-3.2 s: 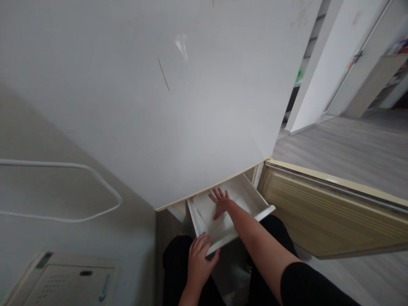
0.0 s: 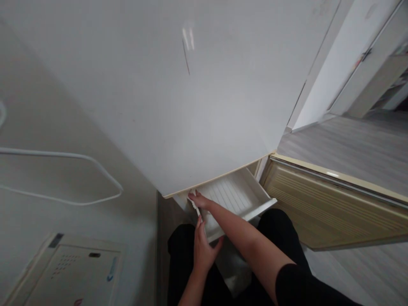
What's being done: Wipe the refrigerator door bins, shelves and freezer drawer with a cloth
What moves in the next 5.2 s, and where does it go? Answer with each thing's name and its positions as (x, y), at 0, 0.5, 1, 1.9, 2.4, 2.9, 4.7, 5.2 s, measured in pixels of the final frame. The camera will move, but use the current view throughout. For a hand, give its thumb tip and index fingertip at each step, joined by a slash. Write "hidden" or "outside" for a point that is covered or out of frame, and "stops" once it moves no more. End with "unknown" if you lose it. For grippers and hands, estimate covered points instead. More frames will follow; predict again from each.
white cloth: (194, 204) (200, 211) (252, 200) (250, 182) (240, 182) (232, 182) (234, 212) (244, 208)
left hand: (219, 236)/(205, 221) (219, 234)/(203, 218) (218, 234)/(206, 218) (218, 234)/(206, 219) (217, 236)/(212, 227) (218, 235)/(214, 228) (220, 235)/(204, 219) (196, 232)/(193, 223)
right hand: (185, 204)/(186, 201) (198, 226)/(198, 233) (251, 204)/(254, 205) (253, 197)/(250, 191) unknown

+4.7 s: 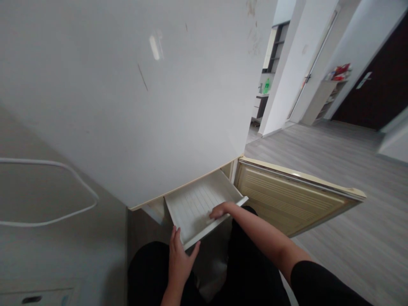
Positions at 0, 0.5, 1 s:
white cloth: (211, 217) (219, 211) (202, 226)
left hand: (196, 242)/(180, 228) (172, 244)/(169, 235) unknown
right hand: (207, 224)/(212, 225) (209, 235)/(208, 224) (203, 250)/(199, 229)

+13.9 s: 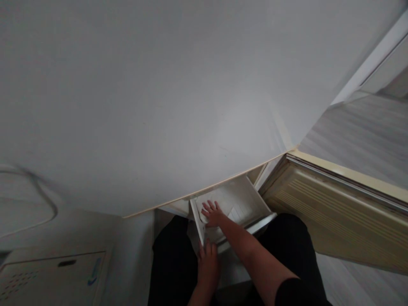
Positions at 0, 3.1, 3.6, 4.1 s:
white cloth: (213, 214) hidden (228, 233) (218, 231)

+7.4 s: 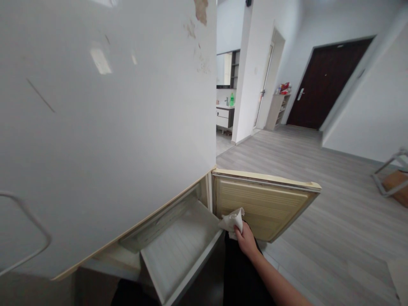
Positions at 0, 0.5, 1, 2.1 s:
white cloth: (232, 222) (215, 208) (213, 215) (222, 222)
right hand: (236, 227)/(234, 226) (216, 213)/(215, 208) (213, 221)/(211, 213) (212, 249)/(212, 239)

